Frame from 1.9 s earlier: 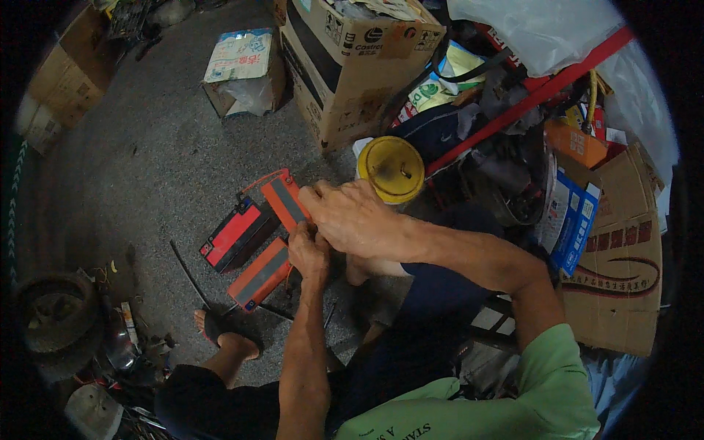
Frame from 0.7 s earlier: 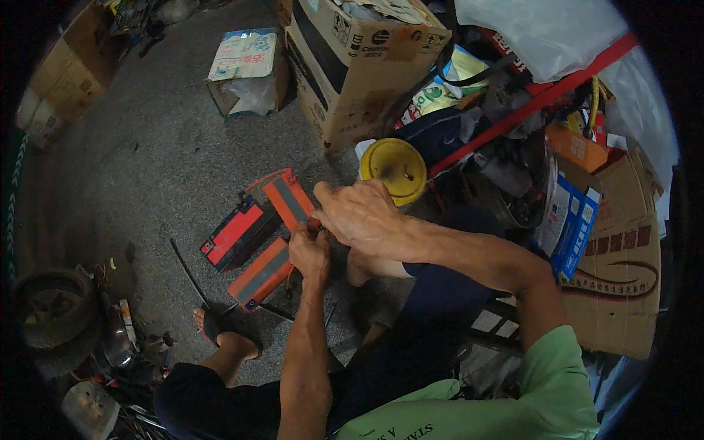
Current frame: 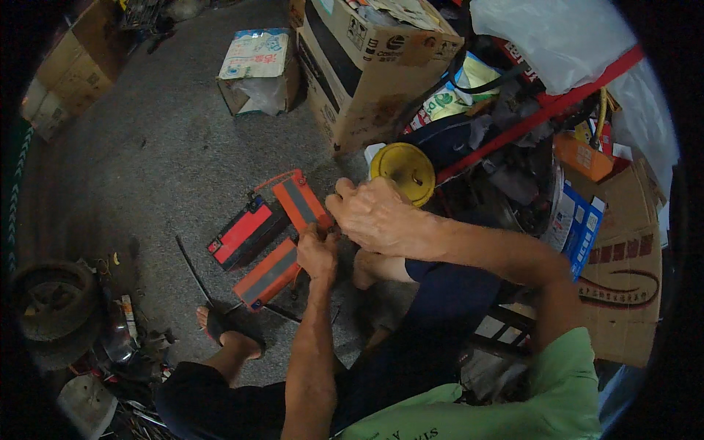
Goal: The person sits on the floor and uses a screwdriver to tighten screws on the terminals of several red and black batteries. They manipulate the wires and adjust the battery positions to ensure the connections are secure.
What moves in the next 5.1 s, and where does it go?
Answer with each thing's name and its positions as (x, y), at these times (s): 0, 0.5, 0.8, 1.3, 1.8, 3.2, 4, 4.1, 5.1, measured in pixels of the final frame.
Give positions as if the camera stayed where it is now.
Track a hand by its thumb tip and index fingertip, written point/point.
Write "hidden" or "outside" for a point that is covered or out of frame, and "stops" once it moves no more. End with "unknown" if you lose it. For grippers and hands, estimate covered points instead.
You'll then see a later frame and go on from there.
long screwdriver with red and black handle: hidden hidden hidden hidden hidden (333, 227) (348, 224) (329, 226) (334, 222)
short orange jumper wire: (296, 278) hidden hidden hidden hidden (300, 259) stops
left hand: (333, 234)/(323, 236) (331, 234)/(321, 233) (332, 234)/(321, 234) (333, 234)/(323, 232) (332, 233)/(321, 232) (328, 268)/(323, 262) (314, 304)/(307, 288) (311, 305)/(304, 289) (329, 294)/(321, 282)
right hand: (349, 222)/(345, 205) (356, 228)/(354, 217) (358, 244)/(348, 237) (354, 247)/(349, 239) (346, 233)/(342, 228) (366, 236)/(356, 227) (365, 244)/(354, 228) (360, 244)/(347, 228) (360, 249)/(357, 247)

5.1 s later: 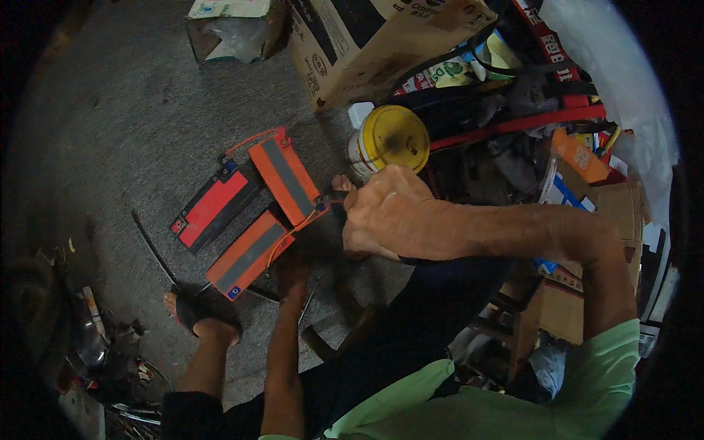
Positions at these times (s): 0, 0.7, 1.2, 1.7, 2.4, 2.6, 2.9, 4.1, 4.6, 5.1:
long screwdriver with red and black handle: (336, 200) (337, 206) (329, 242) (322, 274) (311, 268) (310, 260) (313, 254) (280, 267) (284, 266) (293, 260)
short orange jumper wire: (285, 235) (285, 235) (285, 235) (285, 235) (285, 235) (285, 235) (283, 244) (286, 243) (286, 244) (297, 246)
left hand: (303, 264)/(294, 251) (315, 275)/(311, 271) (292, 282)/(290, 275) (305, 316)/(295, 299) (268, 289)/(268, 288) (265, 275)/(263, 277) (264, 273)/(260, 275) (266, 276)/(262, 268) (271, 280)/(267, 272) (279, 290)/(277, 280)
right hand: (368, 234)/(364, 232) (376, 244)/(371, 230) (363, 210)/(361, 190) (313, 297)/(309, 297) (306, 292)/(307, 291) (307, 284)/(308, 278) (308, 278)/(309, 271) (286, 288)/(294, 282) (281, 286)/(286, 280) (282, 281)/(286, 278)

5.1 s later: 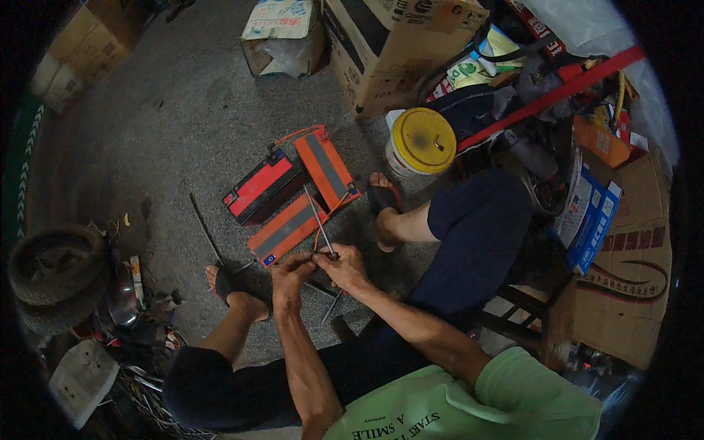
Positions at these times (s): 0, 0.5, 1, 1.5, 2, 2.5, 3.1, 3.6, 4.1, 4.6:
orange battery with grey stripe: (286, 230) (285, 229) (288, 233) (302, 248) stops
long screwdriver with red and black handle: (327, 239) (338, 240) (339, 242) (349, 238) (338, 236) (340, 238) (339, 239) (330, 240) (352, 227) (357, 241)
left hand: (310, 265)/(310, 256) (308, 231)/(291, 196) (305, 238)/(302, 202) (305, 253)/(303, 222) (331, 276)/(327, 274) (328, 262)/(330, 266) (332, 264)/(327, 257) (322, 260)/(324, 255) (317, 257)/(318, 254) (314, 254)/(312, 252)
right hand: (314, 256)/(318, 256) (321, 255)/(326, 258) (323, 257)/(324, 252) (341, 255)/(342, 248) (335, 257)/(336, 251) (337, 259)/(341, 255) (346, 257)/(350, 252) (327, 256)/(327, 254) (339, 242)/(344, 245) (349, 240)/(339, 253)

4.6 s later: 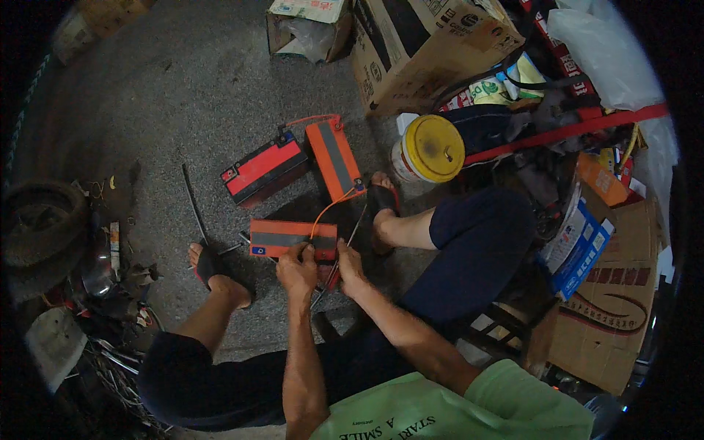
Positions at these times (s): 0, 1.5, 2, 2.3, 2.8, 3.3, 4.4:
long screwdriver with red and black handle: (351, 239) (372, 268) (371, 274) (369, 274) (348, 257) (326, 258) hidden
left hand: (309, 247)/(305, 244) (296, 243)/(292, 237) (329, 250)/(327, 239) (325, 246)/(325, 237) (328, 249)/(326, 240) (333, 249)/(327, 240) (295, 230)/(333, 233)
right hand: (343, 237)/(330, 249) (386, 292)/(383, 270) (386, 295)/(380, 273) (386, 297)/(379, 274) (364, 265)/(368, 251) (317, 262)/(326, 273) (317, 249)/(325, 272)

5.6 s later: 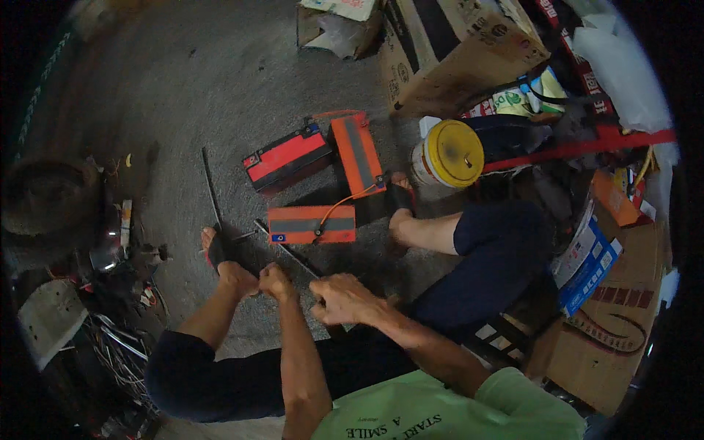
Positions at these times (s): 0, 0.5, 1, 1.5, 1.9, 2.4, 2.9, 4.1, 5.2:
long screwdriver with red and black handle: (322, 301) (342, 258) (346, 256) (306, 279) stops
metal T-handle socket wrench: (297, 258) (296, 264) (283, 262) (274, 266) (388, 275) (408, 266) (407, 263) (355, 284) (389, 266)
left hand: (271, 263)/(274, 262) (296, 255)/(292, 257) (287, 257)/(278, 258) (239, 242)/(245, 245) (361, 245)/(368, 243) (375, 241)/(377, 239) (373, 240)/(372, 240) (269, 283)/(333, 330) (384, 271)/(388, 253)
right hand: (318, 305)/(326, 298) (330, 278)/(324, 265) (334, 282)/(336, 276) (320, 276)/(312, 258) (433, 291)/(422, 284) (449, 283)/(441, 279) (447, 278)/(438, 272) (412, 313)/(413, 303) (426, 330)/(446, 297)

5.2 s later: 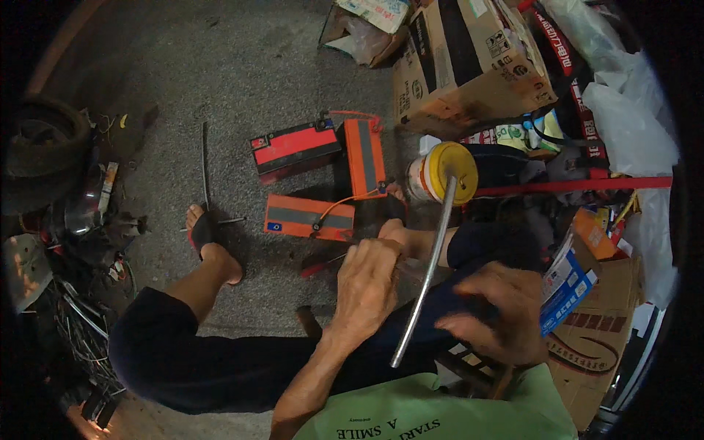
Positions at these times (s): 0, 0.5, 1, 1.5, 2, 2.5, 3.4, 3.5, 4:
metal T-handle socket wrench: (409, 262) (422, 271) (426, 269) (406, 262) (407, 260) (393, 264) (384, 261) (379, 254) (362, 270)
left hand: (391, 270)/(401, 252) (405, 279)/(414, 254) (400, 279)/(418, 236) (391, 265)/(391, 244) (387, 275)/(401, 244) (384, 252)/(385, 224) (378, 256)/(379, 227) (381, 248)/(376, 229) (380, 256)/(377, 254)
right hand: (442, 326)/(465, 293) (506, 266)/(516, 252) (406, 253)/(398, 245) (347, 248)/(344, 235) (349, 248)/(345, 233) (364, 241)/(355, 227) (341, 247)/(345, 237) (342, 246)/(345, 238) (339, 255)/(340, 241)

